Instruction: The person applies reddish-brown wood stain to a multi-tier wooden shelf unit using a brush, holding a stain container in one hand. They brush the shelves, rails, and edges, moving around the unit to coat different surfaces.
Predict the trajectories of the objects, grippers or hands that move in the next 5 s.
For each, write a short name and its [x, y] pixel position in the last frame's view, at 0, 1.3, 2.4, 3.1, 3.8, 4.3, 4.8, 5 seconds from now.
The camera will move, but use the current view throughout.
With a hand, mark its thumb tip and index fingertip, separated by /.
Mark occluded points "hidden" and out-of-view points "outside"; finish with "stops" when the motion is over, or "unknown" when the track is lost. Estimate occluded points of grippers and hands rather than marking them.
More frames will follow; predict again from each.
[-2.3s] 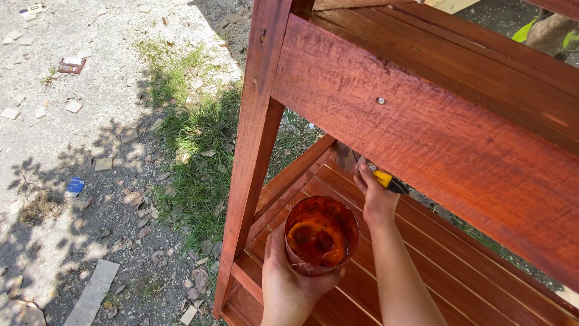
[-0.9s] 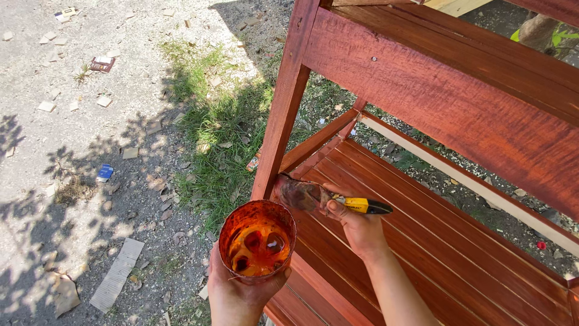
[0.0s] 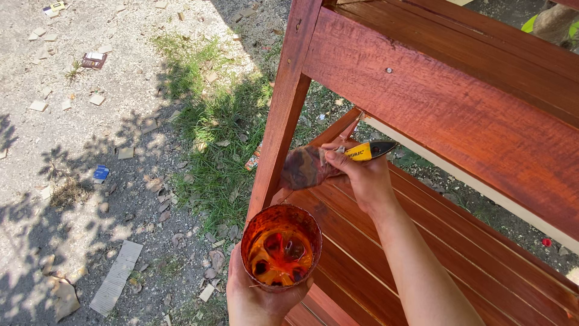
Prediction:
cut plastic bottle stain container: [280, 246] [314, 206] [249, 300] [325, 239] [325, 201] [316, 198] [320, 216] [320, 220]
paintbrush with yellow and black handle: [337, 158] [369, 143] [324, 207] [343, 166] [346, 150] [347, 140] [362, 138] [368, 146]
left hand: [306, 272]/[265, 229] [337, 230]/[292, 187] [288, 321]/[240, 287] [338, 271]/[295, 220] [335, 226]/[300, 187] [328, 222]/[291, 180] [331, 238]/[293, 195] [335, 241]/[291, 200]
right hand: [335, 150]/[332, 144] [364, 139]/[368, 132] [318, 196]/[313, 199] [347, 167]/[335, 160] [346, 146]/[337, 143] [342, 139]/[340, 132] [353, 144]/[350, 138] [363, 150]/[359, 141]

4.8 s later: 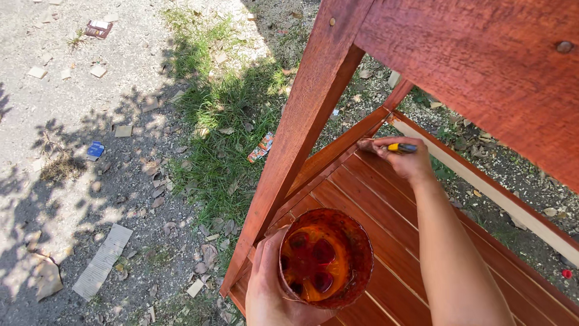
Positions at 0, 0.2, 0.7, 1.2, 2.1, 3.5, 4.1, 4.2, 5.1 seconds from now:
cut plastic bottle stain container: [326, 258] [325, 261] outside hidden hidden outside [246, 63] [249, 64] [253, 72]
paintbrush with yellow and black handle: [385, 147] [394, 158] outside hidden hidden [186, 13] [218, 113] [209, 111] [201, 125]
left hand: [339, 293]/[290, 222] [344, 297]/[287, 227] outside unknown
right hand: [373, 152]/[371, 144] [387, 163]/[384, 150] outside unknown

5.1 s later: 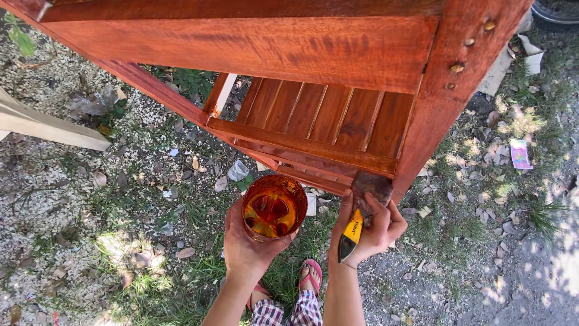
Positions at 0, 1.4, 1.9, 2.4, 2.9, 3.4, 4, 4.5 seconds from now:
cut plastic bottle stain container: [274, 208] [198, 207] [170, 207] [170, 202] [171, 200] [162, 201] [162, 200] [168, 206]
paintbrush with yellow and black handle: [359, 215] [292, 193] [244, 174] [236, 165] [230, 158] [223, 156] [238, 167] [233, 166]
left hand: [292, 233]/[251, 195] [220, 228]/[176, 201] [193, 227]/[149, 203] [194, 219]/[146, 195] [192, 218]/[146, 194] [185, 219]/[139, 197] [185, 218]/[136, 195] [190, 227]/[146, 202]
right hand: [350, 199]/[367, 202] [282, 183]/[291, 178] [239, 170]/[238, 159] [224, 165]/[229, 150] [223, 162]/[226, 149] [212, 152]/[219, 142] [232, 172]/[235, 158] [222, 169]/[230, 156]

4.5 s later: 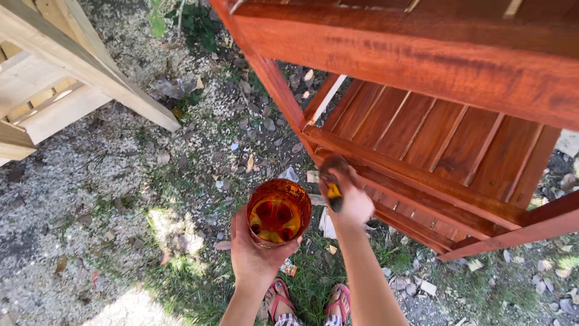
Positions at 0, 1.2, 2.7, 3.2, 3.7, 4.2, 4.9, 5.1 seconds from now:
cut plastic bottle stain container: [279, 213] [342, 216] [338, 222] [343, 225] [316, 216] [250, 221] [384, 320] outside
paintbrush with yellow and black handle: [333, 184] [415, 225] [543, 298] [488, 294] [445, 241] [311, 171] [556, 321] outside
left hand: [297, 239]/[259, 204] [358, 248]/[321, 201] [357, 254]/[318, 209] [362, 257]/[323, 209] [338, 244]/[297, 207] [277, 246]/[235, 213] outside/[346, 297] outside
right hand: [321, 184]/[332, 173] [399, 214]/[419, 207] [506, 272]/[554, 271] [464, 275]/[498, 266] [428, 226]/[450, 224] [302, 167]/[315, 163] [532, 311]/[561, 303] outside

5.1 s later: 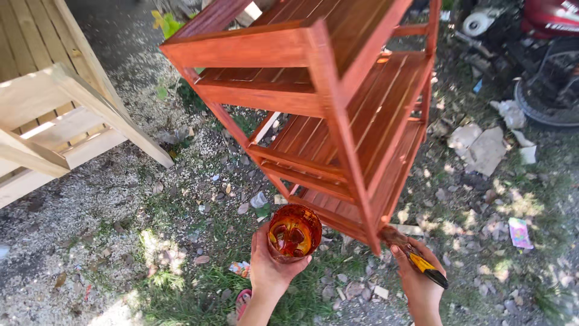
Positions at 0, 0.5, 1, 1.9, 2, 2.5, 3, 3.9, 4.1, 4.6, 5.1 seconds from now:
cut plastic bottle stain container: [294, 233] [482, 288] [468, 151] [410, 141] [416, 154] [420, 161] [422, 159] [418, 147] [416, 144] [402, 129] [391, 117]
paintbrush with yellow and black handle: [411, 254] outside [544, 112] [376, 92] [371, 104] [378, 124] [373, 122] [353, 135] [373, 97] [337, 128] [336, 102]
left hand: [307, 257]/[274, 223] outside/[450, 274] [490, 169]/[443, 144] [425, 130]/[404, 142] [427, 140]/[407, 152] [430, 143]/[413, 163] [431, 142]/[414, 161] [428, 132]/[411, 152] [427, 130]/[409, 151] [414, 123]/[398, 134] [405, 106]/[388, 126]
right hand: [395, 248]/[406, 240] outside [545, 101]/[534, 101] [372, 95]/[366, 93] [367, 108]/[361, 106] [374, 128]/[368, 125] [373, 129]/[367, 125] [352, 140]/[346, 137] [370, 102]/[367, 99] [335, 132]/[330, 130] [332, 104]/[334, 105]

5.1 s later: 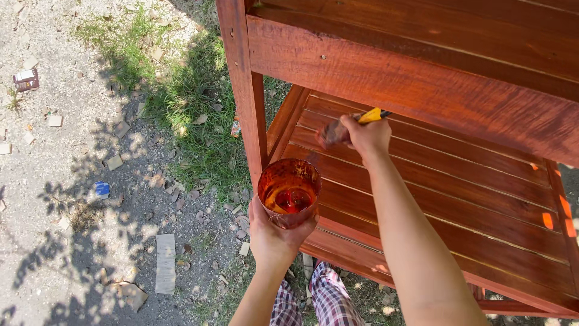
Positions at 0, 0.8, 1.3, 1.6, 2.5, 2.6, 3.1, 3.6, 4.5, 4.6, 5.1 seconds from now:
cut plastic bottle stain container: [289, 192] [297, 187] [303, 179] [298, 179] [309, 170] [309, 169] [309, 165] [311, 159] [314, 157] [310, 157] [322, 156]
paintbrush with yellow and black handle: [354, 124] [308, 106] [349, 119] [310, 115] hidden hidden hidden hidden hidden hidden hidden
left hand: [315, 217]/[273, 189] [321, 211]/[279, 183] [328, 201]/[285, 171] [322, 200]/[283, 176] [329, 192]/[287, 159] [329, 192]/[288, 164] [330, 186]/[286, 155] [330, 179]/[283, 149] [334, 177]/[295, 148] [333, 175]/[292, 148] [345, 178]/[303, 147]
right hand: [344, 118]/[348, 124] [308, 95]/[320, 90] [353, 86]/[357, 89] [310, 107]/[320, 99] [346, 52]/[344, 50] [356, 56]/[353, 54] [373, 56]/[367, 56] [384, 46]/[373, 48] [465, 78]/[442, 83] [422, 71]/[402, 78] [554, 117]/[518, 124]

